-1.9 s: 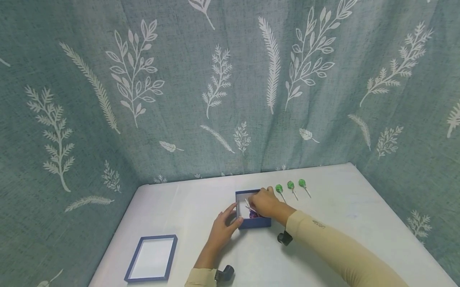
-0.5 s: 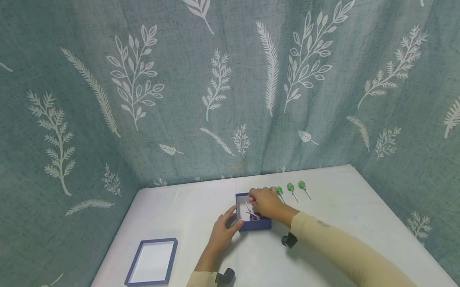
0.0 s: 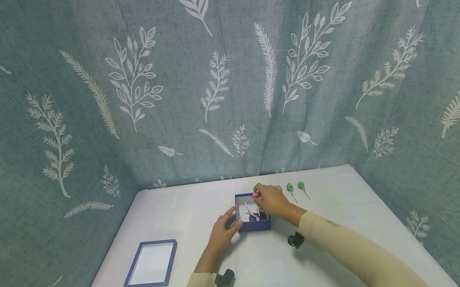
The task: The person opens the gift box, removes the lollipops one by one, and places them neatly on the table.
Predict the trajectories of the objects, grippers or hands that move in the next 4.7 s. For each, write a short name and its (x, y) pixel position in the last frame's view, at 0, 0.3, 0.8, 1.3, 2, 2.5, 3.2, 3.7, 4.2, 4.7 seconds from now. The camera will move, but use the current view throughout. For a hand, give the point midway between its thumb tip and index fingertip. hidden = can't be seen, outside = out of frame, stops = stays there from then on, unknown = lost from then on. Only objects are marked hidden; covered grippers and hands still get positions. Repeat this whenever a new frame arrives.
pink lollipop: (256, 195) (261, 193) (275, 188) (291, 183) (308, 182) (313, 182) stops
right hand: (248, 195) (253, 193) (266, 187) (283, 182) (298, 180) (305, 181) (305, 183) (306, 181) (297, 186) (273, 196)

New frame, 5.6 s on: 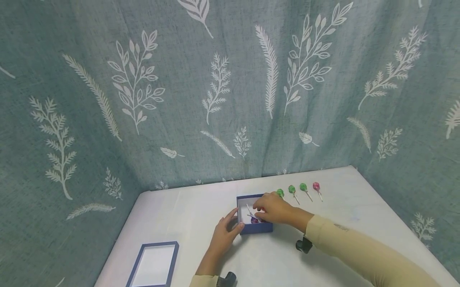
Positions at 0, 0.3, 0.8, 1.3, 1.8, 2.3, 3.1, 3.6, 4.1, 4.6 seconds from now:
red lollipop: hidden hidden (260, 217) (255, 213) (254, 213) (255, 212) (262, 193) (282, 183) (308, 181) (320, 182)
right hand: (248, 211) (246, 215) (245, 204) (248, 207) (247, 212) (247, 213) (254, 193) (274, 184) (298, 180) (312, 179)

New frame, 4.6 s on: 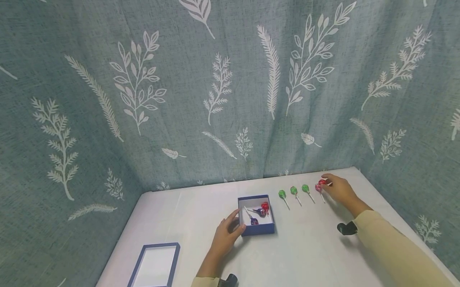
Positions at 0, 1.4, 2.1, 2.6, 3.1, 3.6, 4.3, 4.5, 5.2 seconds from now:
right hand: (314, 181) (325, 186) (300, 186) (255, 211) (246, 223) (245, 221) (239, 209) (241, 202) (267, 193)

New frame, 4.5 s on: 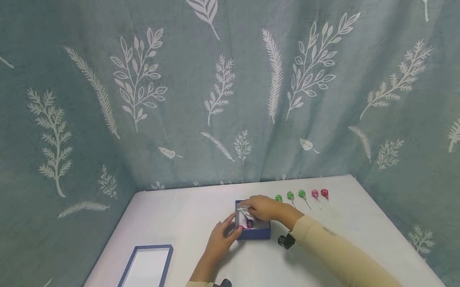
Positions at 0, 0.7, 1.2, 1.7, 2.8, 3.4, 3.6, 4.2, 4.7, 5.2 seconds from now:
red lollipop: hidden (276, 199) (292, 208) (290, 224) hidden hidden hidden (289, 224) stops
pink lollipop: hidden (241, 226) (241, 226) (241, 226) (241, 226) (240, 224) (240, 224) (249, 204) (284, 206) (298, 219)
right hand: (239, 205) (265, 197) (282, 204) (280, 221) (259, 214) (233, 225) (234, 227) (241, 203) (273, 205) (289, 217)

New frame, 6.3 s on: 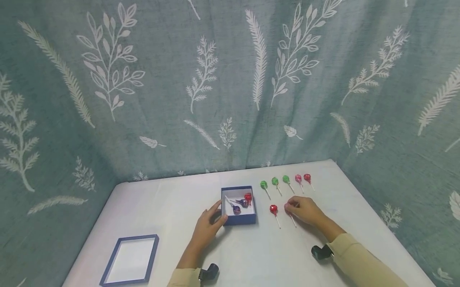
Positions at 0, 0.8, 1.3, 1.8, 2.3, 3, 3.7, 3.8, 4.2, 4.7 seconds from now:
purple lollipop: (236, 210) (236, 210) (235, 209) (235, 205) (259, 191) (298, 193) (299, 206) stops
right hand: (279, 205) (256, 195) (228, 209) (230, 209) (250, 192) (288, 187) (290, 203) (290, 203) (277, 192) (243, 195)

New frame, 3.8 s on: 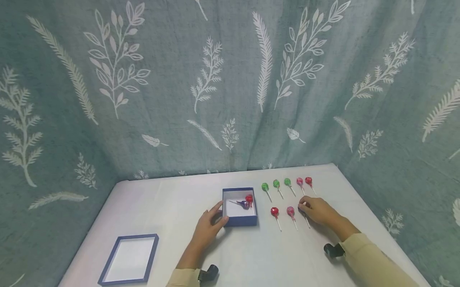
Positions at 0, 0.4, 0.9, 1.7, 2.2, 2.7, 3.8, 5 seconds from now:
purple lollipop: (244, 205) (244, 205) (244, 205) (241, 205) (239, 205) (267, 189) (311, 206) hidden
right hand: (292, 205) (279, 194) (245, 197) (236, 202) (234, 205) (260, 189) (301, 201) (291, 194)

